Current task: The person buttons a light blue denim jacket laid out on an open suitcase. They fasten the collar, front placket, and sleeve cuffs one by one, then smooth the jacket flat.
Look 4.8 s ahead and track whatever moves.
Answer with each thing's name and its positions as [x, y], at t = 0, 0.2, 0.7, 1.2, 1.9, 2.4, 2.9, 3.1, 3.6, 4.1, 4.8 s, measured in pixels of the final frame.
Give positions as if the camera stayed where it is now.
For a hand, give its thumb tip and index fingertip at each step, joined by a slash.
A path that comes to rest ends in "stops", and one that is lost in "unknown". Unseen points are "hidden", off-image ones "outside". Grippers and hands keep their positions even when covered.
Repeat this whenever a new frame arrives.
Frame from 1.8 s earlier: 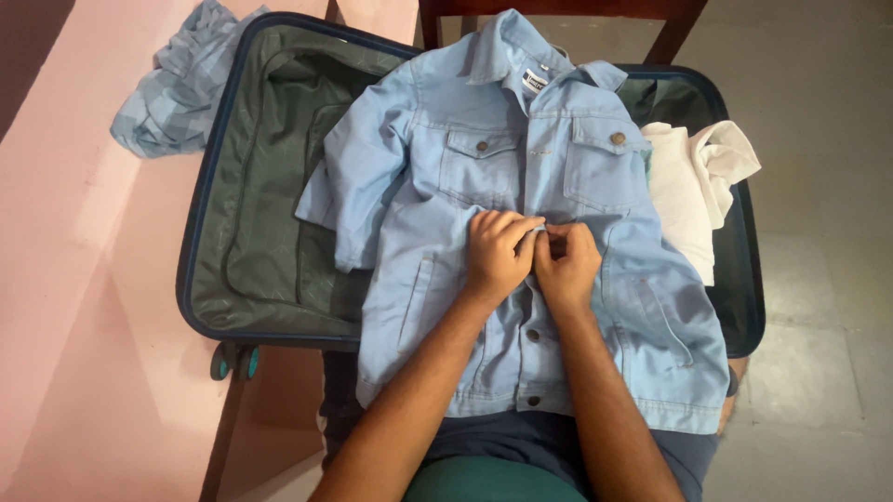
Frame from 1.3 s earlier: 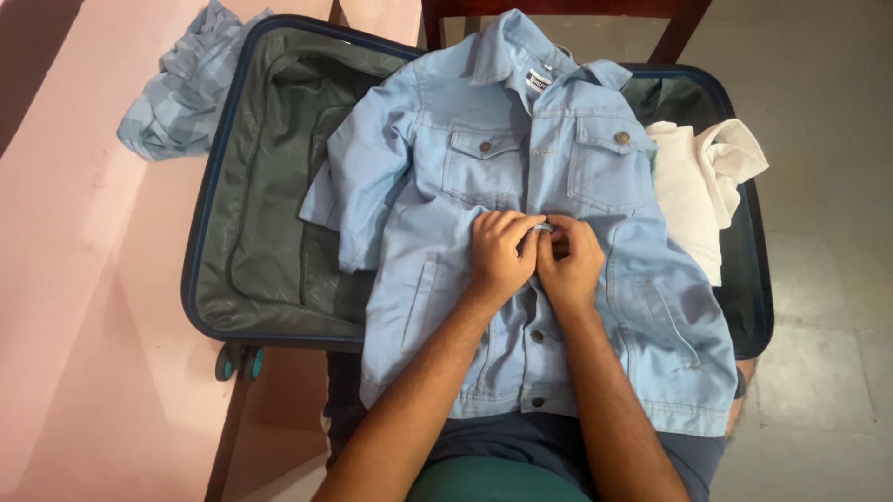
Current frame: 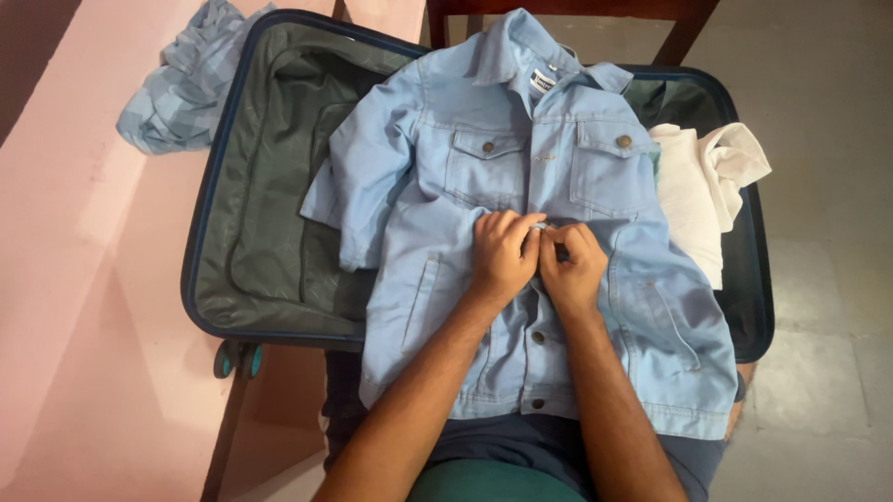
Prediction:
left hand: [536, 229]/[542, 216] [536, 230]/[540, 217] [536, 231]/[540, 225] [533, 230]/[537, 224] [534, 232]/[534, 222] [530, 235]/[538, 218] [530, 237]/[537, 224] [532, 236]/[534, 218] [531, 224]/[529, 213] [566, 205]/[564, 195] [562, 278]/[557, 281]
right hand: [544, 231]/[551, 236] [544, 230]/[550, 235] [542, 232]/[550, 220] [541, 233]/[548, 218] [552, 228]/[551, 216] [545, 230]/[547, 218] [547, 231]/[549, 222] [543, 230]/[547, 219] [560, 237]/[550, 231] [576, 234]/[562, 229] [581, 221]/[586, 241]

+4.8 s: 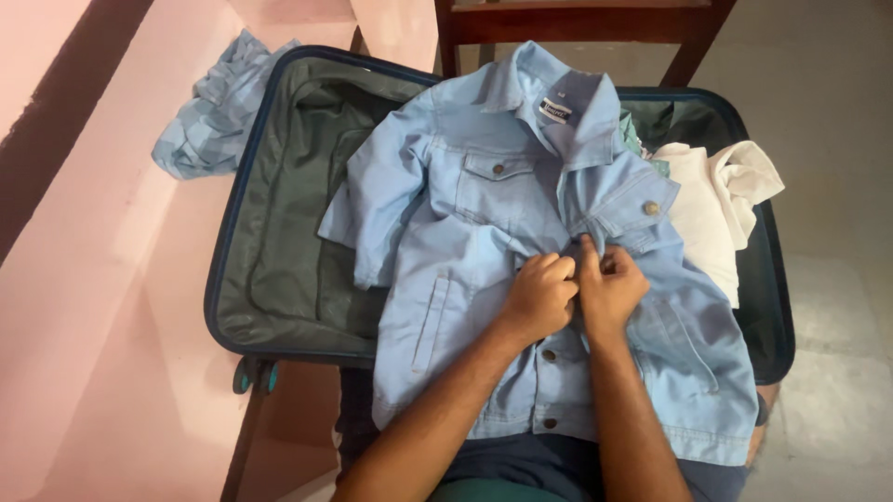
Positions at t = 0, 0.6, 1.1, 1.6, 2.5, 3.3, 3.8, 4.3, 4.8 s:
left hand: [570, 298]/[566, 300] [574, 291]/[568, 292] [572, 292]/[572, 291] [571, 293]/[574, 290] [534, 129]/[528, 124] [553, 106]/[530, 128] [515, 119]/[510, 118] [566, 224]/[528, 216] [519, 226]/[514, 215]
right hand: [588, 241]/[594, 261] [578, 243]/[641, 236] [595, 232]/[608, 224] [633, 234]/[626, 235] [642, 239]/[637, 235] [642, 245]/[622, 245] [640, 240]/[625, 244] [622, 235]/[615, 241] [622, 236]/[610, 239]

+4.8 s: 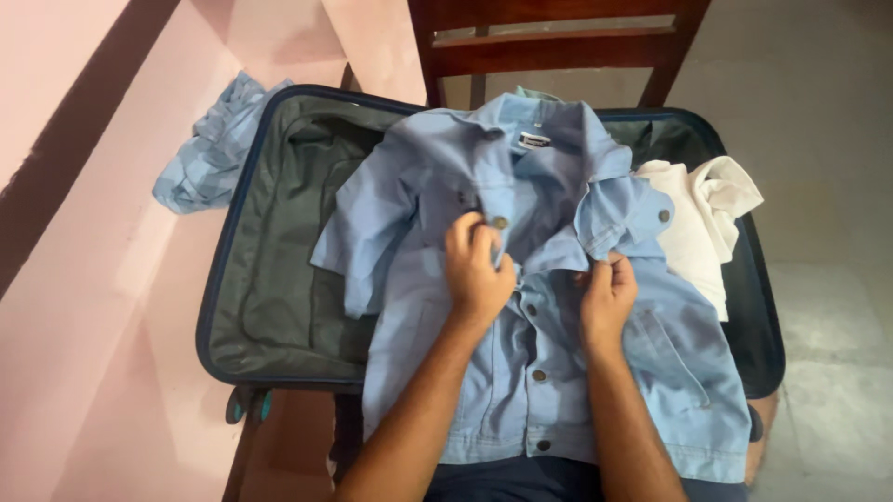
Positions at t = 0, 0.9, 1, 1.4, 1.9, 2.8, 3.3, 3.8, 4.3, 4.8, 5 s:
left hand: [501, 252]/[495, 242] [513, 206]/[506, 203] [505, 203]/[500, 198] [517, 215]/[513, 213] [523, 227]/[523, 210] [490, 226]/[499, 218] [514, 221]/[511, 211] [526, 236]/[527, 224] [522, 230]/[515, 213] [529, 229]/[516, 219] [521, 225]/[515, 219]
right hand: [602, 257]/[591, 260] [541, 201]/[541, 199] [541, 206]/[537, 206] [556, 221]/[550, 224] [540, 228]/[543, 220] [569, 215]/[565, 214] [549, 223]/[545, 215] [543, 227]/[540, 219] [539, 229]/[536, 220] [532, 232]/[533, 218] [527, 238]/[532, 219]

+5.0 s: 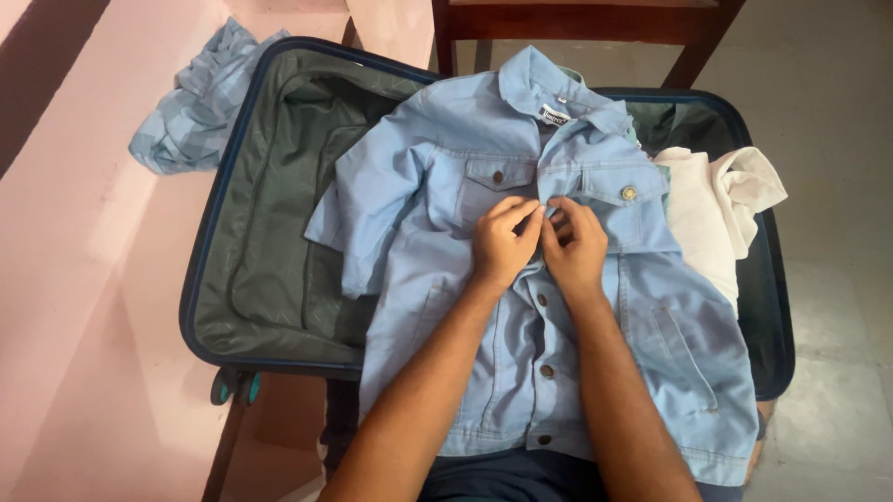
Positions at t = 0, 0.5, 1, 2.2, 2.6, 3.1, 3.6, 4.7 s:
left hand: [543, 207]/[536, 200] [539, 210]/[533, 203] [539, 215]/[520, 209] [557, 231]/[546, 219] [560, 232]/[556, 212] [537, 222]/[534, 215] [532, 222]/[532, 213] [542, 224]/[541, 219]
right hand: [546, 220]/[554, 201] [550, 214]/[552, 211] [561, 209]/[553, 213] [573, 210]/[575, 222] [574, 208]/[574, 223] [555, 216]/[577, 213] [554, 220]/[551, 202] [561, 220]/[563, 215]

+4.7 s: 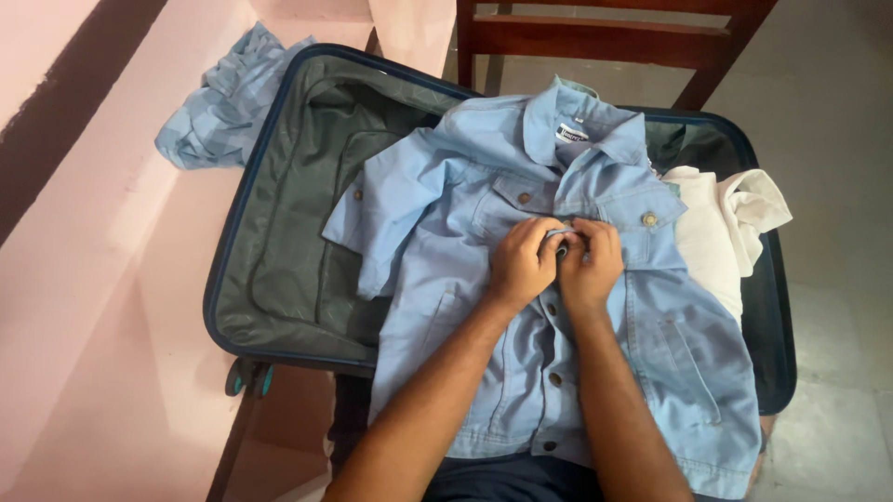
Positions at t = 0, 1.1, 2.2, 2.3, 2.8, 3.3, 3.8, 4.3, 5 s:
right hand: [575, 231]/[578, 226] [566, 233]/[567, 224] [572, 229]/[570, 219] [569, 230]/[566, 218] [570, 235]/[568, 229] [570, 234]/[569, 228] [565, 236]/[571, 229] stops

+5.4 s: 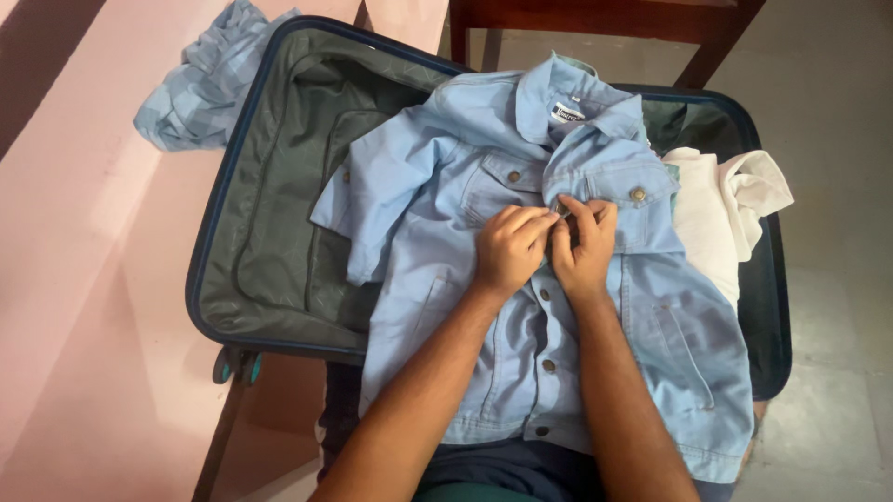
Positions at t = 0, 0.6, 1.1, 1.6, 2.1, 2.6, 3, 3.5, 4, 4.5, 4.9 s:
light blue denim jacket: [544, 257] [545, 257] [545, 257] [546, 256] [562, 251] [555, 248] [549, 233] [549, 244] [555, 228] [552, 236] [556, 246]
left hand: [547, 223]/[554, 213] [548, 220]/[550, 210] [551, 238]/[552, 211] [532, 194]/[528, 194] [480, 132]/[419, 59] [408, 99]/[387, 94] [396, 97]/[359, 52] [548, 352]/[520, 301] [429, 367]/[464, 351] [389, 389]/[381, 374] [545, 172]/[541, 192]
right hand: [563, 221]/[563, 198] [558, 220]/[564, 204] [557, 214]/[572, 220] [568, 209]/[585, 210] [675, 128]/[717, 128] [700, 122]/[708, 133] [657, 88]/[675, 102] [668, 219]/[707, 229] [714, 373]/[755, 364] [734, 408]/[758, 387] [658, 257]/[678, 250]

